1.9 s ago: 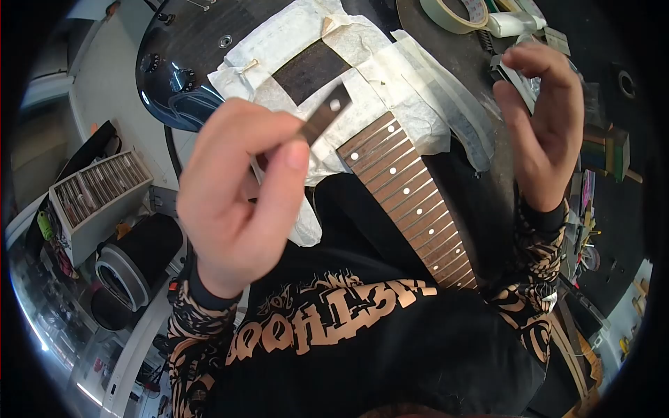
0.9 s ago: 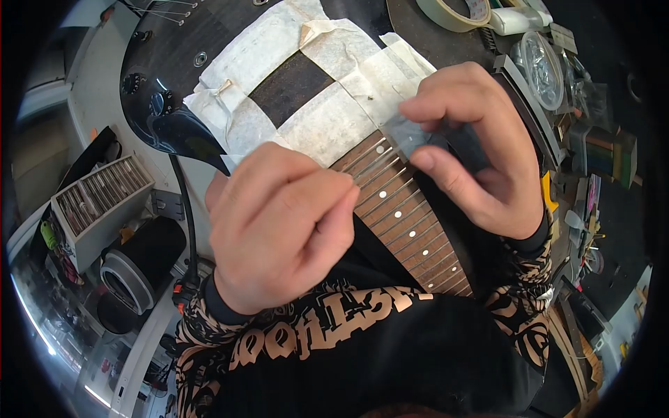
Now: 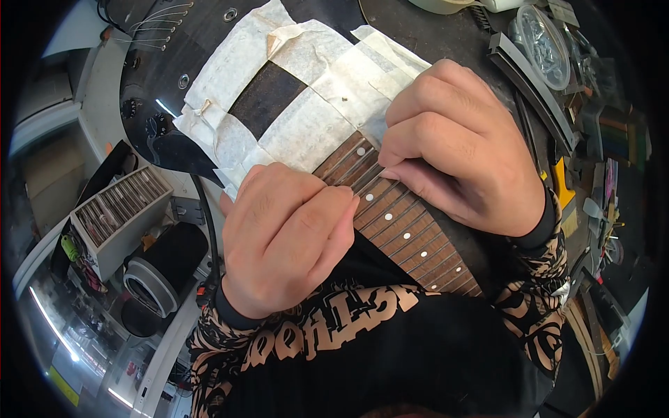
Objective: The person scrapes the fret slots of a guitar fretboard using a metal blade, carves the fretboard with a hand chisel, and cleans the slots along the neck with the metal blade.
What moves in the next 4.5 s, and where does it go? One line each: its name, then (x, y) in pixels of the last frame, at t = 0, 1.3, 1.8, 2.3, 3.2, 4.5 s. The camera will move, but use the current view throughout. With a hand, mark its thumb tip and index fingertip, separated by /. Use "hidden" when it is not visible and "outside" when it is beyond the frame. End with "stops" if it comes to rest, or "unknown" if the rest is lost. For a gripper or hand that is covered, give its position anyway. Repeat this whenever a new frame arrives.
thin flat metal blade: (369, 183) (365, 181) (337, 147) (478, 196) (512, 207) (512, 207)
yellow-handled chisel: (533, 149) (533, 149) (533, 149) (533, 149) (573, 181) (288, 260)
left hand: (334, 199)/(345, 191) (330, 198)/(342, 196) (293, 190)/(296, 189) (300, 238)/(301, 230) (371, 304)/(378, 302) (253, 310)/(258, 283)
right hand: (397, 169)/(399, 155) (399, 167)/(399, 161) (415, 141)/(410, 95) (515, 197)/(528, 191) (577, 197)/(584, 192) (392, 257)/(342, 227)

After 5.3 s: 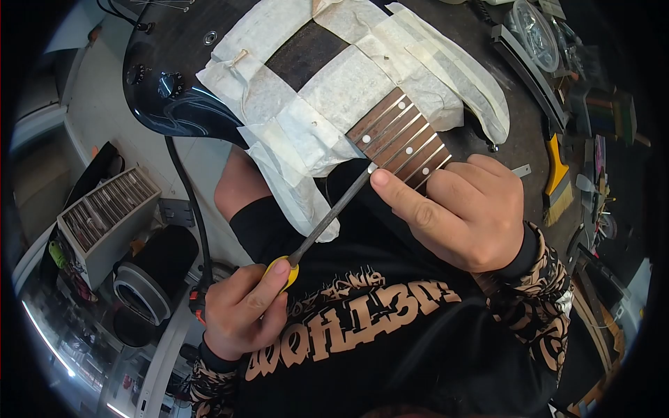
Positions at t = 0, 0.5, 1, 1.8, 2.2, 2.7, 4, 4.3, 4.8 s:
yellow-handled chisel: (315, 234) (316, 233) (320, 230) (327, 224) (329, 221) (332, 218) (339, 210) (340, 208) (344, 203)
left hand: (275, 295)/(286, 258) (275, 294)/(287, 258) (278, 289)/(290, 252) (281, 290)/(297, 247) (284, 287)/(302, 246) (284, 285)/(301, 244) (291, 279)/(312, 234) (291, 278)/(314, 232) (289, 275)/(316, 226)
right hand: (423, 210)/(379, 173) (422, 207)/(378, 173) (418, 202)/(377, 171) (424, 195)/(387, 161) (425, 195)/(390, 159) (423, 193)/(393, 156) (428, 183)/(398, 148) stops

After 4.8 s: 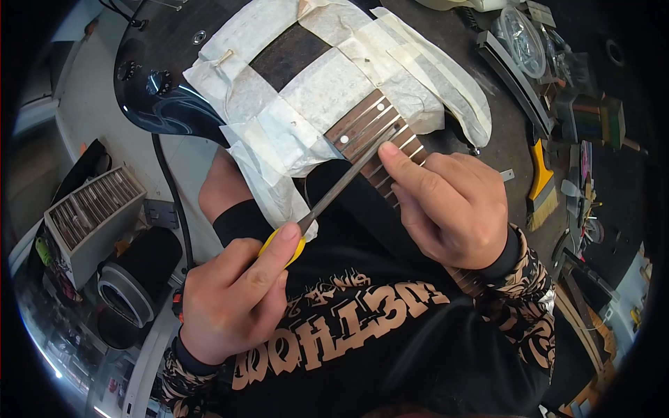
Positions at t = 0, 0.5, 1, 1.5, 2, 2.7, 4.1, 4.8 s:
thin flat metal blade: (506, 176) (506, 176) (506, 176) (506, 176) (506, 176) (490, 190) (415, 129) (388, 129)
yellow-handled chisel: (323, 203) (318, 209) (319, 208) (265, 126) (609, 205) (532, 133) stops
left hand: (269, 275)/(294, 226) (273, 276)/(294, 228) (272, 276)/(296, 226) (225, 262)/(205, 178) (498, 317)/(549, 275) (454, 326)/(478, 313) (349, 174)/(347, 171) (359, 163)/(365, 140)
right hand: (409, 184)/(377, 146) (408, 185)/(378, 148) (407, 185)/(379, 148) (440, 147)/(422, 104) (617, 169)/(590, 174) (501, 194)/(505, 181) (521, 172)/(553, 115) (416, 122)/(410, 102)

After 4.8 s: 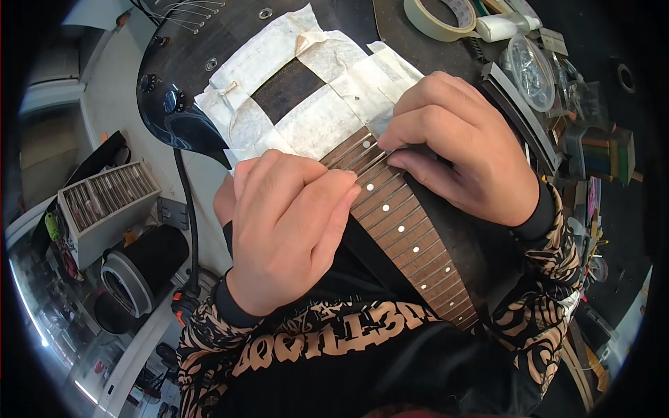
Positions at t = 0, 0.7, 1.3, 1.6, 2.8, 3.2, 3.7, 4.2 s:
thin flat metal blade: (371, 166) (375, 172) (374, 166) (382, 172) (372, 164) (371, 176) (365, 181) (360, 187)
left hand: (344, 196)/(347, 176) (339, 190)/(353, 179) (340, 187)/(354, 175) (344, 189)/(361, 177) (335, 187)/(348, 174) (335, 191)/(350, 179) (328, 195)/(342, 185) (326, 212)/(337, 194)
right hand: (403, 159)/(393, 141) (401, 161)/(400, 148) (402, 157)/(401, 146) (405, 162)/(408, 152) (402, 153)/(404, 147) (399, 164)/(400, 156) (393, 164)/(394, 157) (390, 174)/(390, 166)

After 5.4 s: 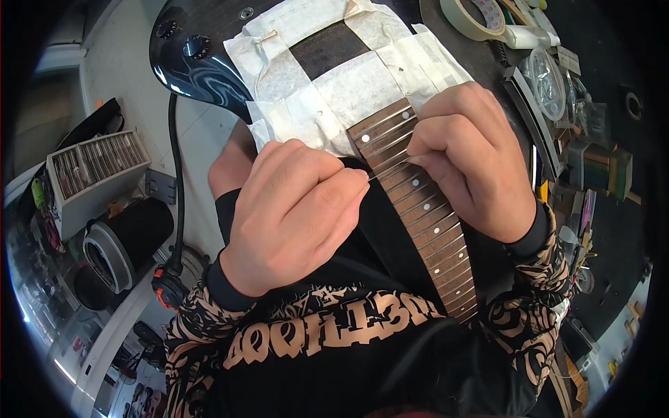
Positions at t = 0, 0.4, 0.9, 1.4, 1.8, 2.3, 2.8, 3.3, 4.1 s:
thin flat metal blade: (387, 170) (382, 162) (415, 133) (410, 125) (411, 122) (414, 122) (416, 124) (418, 127) (414, 122)
left hand: (344, 184)/(361, 175) (338, 182)/(355, 172) (365, 153)/(383, 144) (369, 143)/(392, 130) (372, 142)/(395, 126) (375, 140)/(397, 124) (376, 139)/(401, 125) (379, 138)/(404, 124) (372, 152)/(396, 133)
right hand: (416, 157)/(421, 145) (413, 155)/(414, 144) (443, 125)/(449, 110) (433, 120)/(440, 110) (433, 120)/(441, 107) (436, 119)/(444, 107) (436, 121)/(446, 109) (439, 126)/(448, 114) (437, 120)/(446, 107)

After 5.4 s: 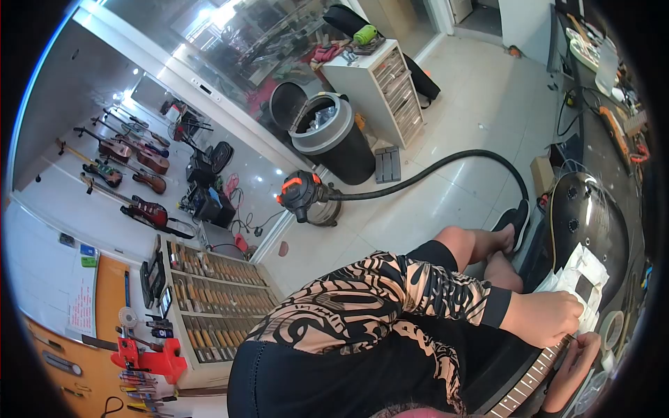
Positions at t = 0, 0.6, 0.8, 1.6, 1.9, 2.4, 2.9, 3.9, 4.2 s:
thin flat metal blade: (574, 336) (575, 335) (590, 319) (565, 339) stops
left hand: (557, 339)/(557, 334) (565, 334)/(569, 330) (578, 314)/(581, 313) (551, 331)/(566, 334) (555, 333)/(567, 335) stops
right hand: (577, 345)/(581, 343) (575, 346)/(581, 346) (586, 343)/(603, 332) (563, 350)/(577, 343) (564, 350)/(577, 345) (566, 349)/(578, 344) stops

